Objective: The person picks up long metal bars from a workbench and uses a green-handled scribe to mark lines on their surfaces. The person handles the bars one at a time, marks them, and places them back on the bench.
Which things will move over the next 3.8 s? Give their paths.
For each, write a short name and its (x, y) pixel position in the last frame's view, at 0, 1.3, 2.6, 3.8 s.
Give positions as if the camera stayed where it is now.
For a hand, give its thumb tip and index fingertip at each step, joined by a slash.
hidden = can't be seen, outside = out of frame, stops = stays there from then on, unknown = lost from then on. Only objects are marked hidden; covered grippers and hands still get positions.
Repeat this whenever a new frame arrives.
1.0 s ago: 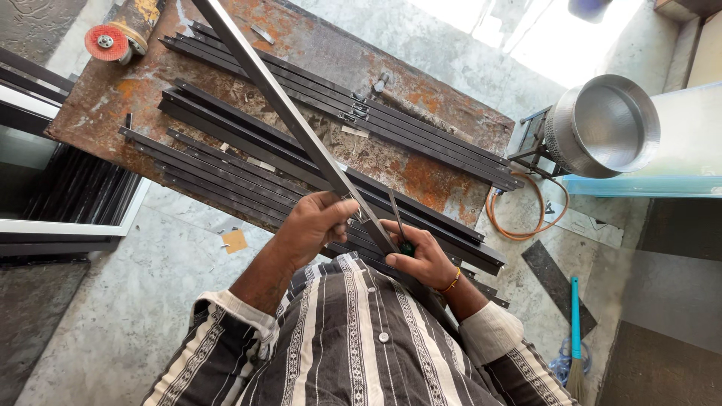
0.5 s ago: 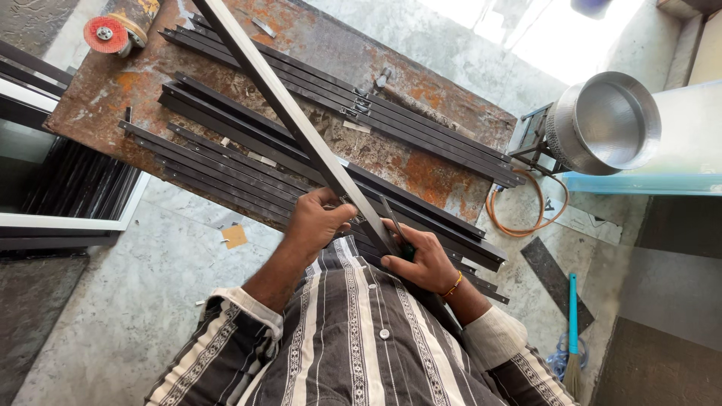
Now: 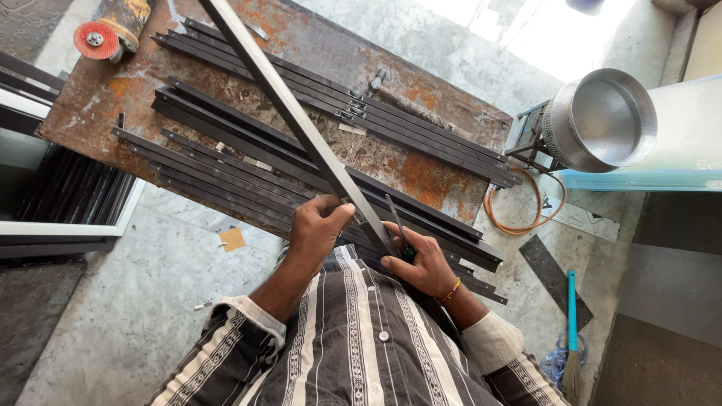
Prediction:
green-handled scribe: (399, 229) (394, 237) (380, 237) (398, 177)
left hand: (350, 206)/(351, 203) (347, 215)/(346, 210) (318, 224)/(313, 212) (251, 205)/(258, 203)
right hand: (384, 260)/(383, 221) (383, 268)/(382, 224) (368, 267)/(378, 228) (399, 185)/(400, 174)

